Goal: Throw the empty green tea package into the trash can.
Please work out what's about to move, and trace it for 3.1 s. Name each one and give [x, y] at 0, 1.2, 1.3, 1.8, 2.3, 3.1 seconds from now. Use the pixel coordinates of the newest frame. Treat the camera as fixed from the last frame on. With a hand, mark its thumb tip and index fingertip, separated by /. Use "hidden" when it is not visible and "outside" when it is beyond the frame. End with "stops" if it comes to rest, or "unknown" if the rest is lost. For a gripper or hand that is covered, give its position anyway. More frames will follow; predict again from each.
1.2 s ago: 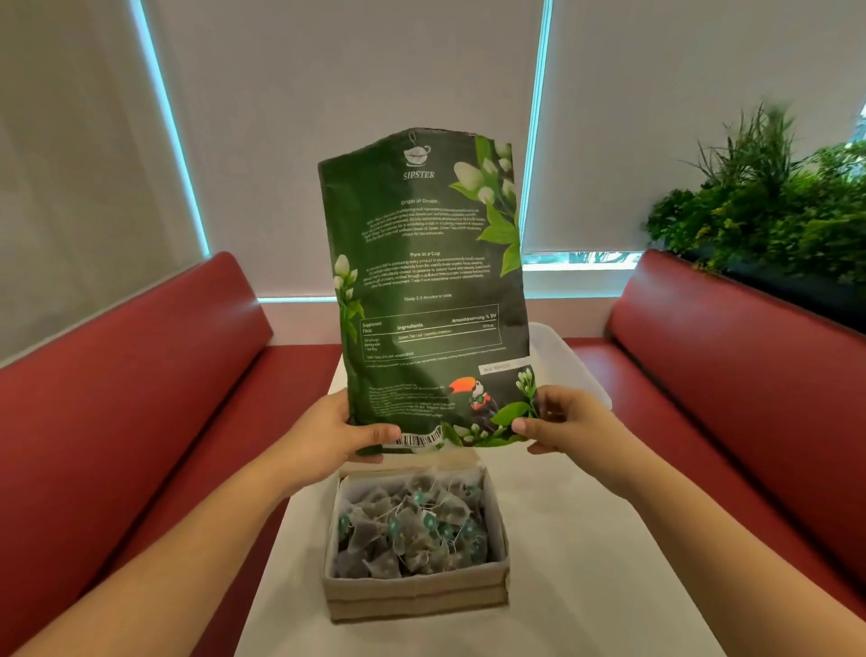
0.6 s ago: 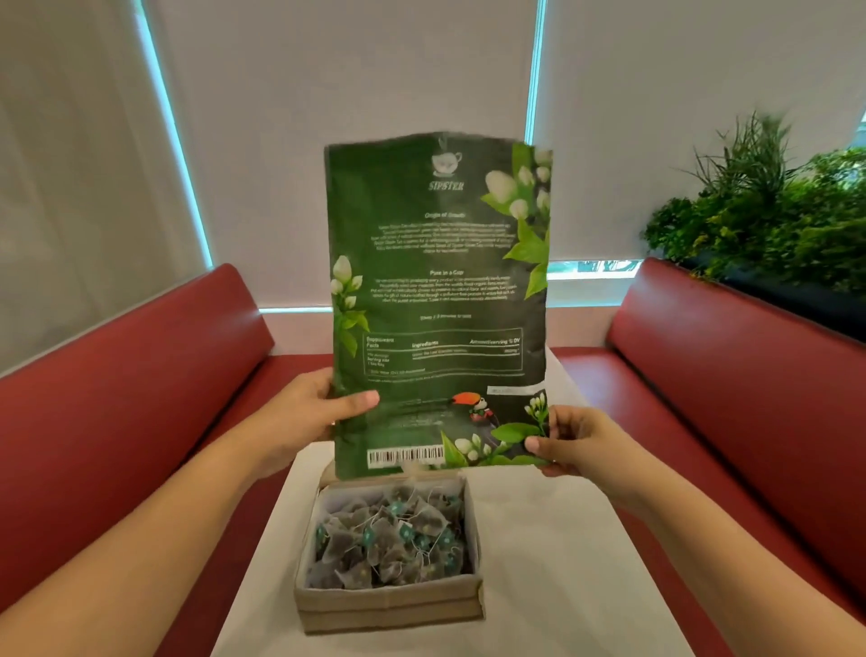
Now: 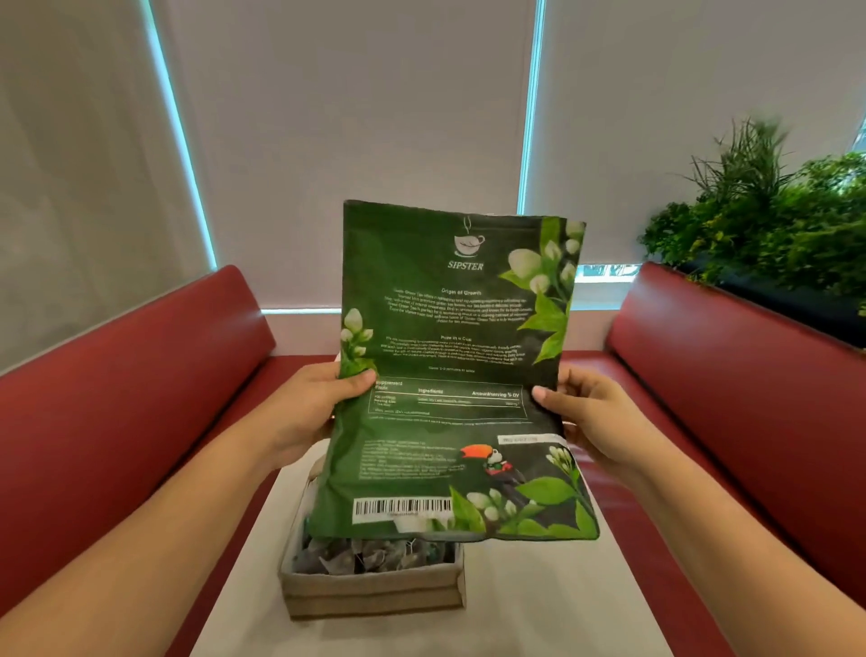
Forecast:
green tea package: [457, 373] [441, 506] [427, 503] [167, 607] outside outside
left hand: [377, 377]/[391, 380] [417, 478]/[416, 456] [414, 463]/[421, 437] [153, 575]/[158, 552] outside outside
right hand: [529, 394]/[532, 389] [496, 457]/[486, 423] [484, 448]/[475, 412] [244, 538]/[235, 517] outside outside

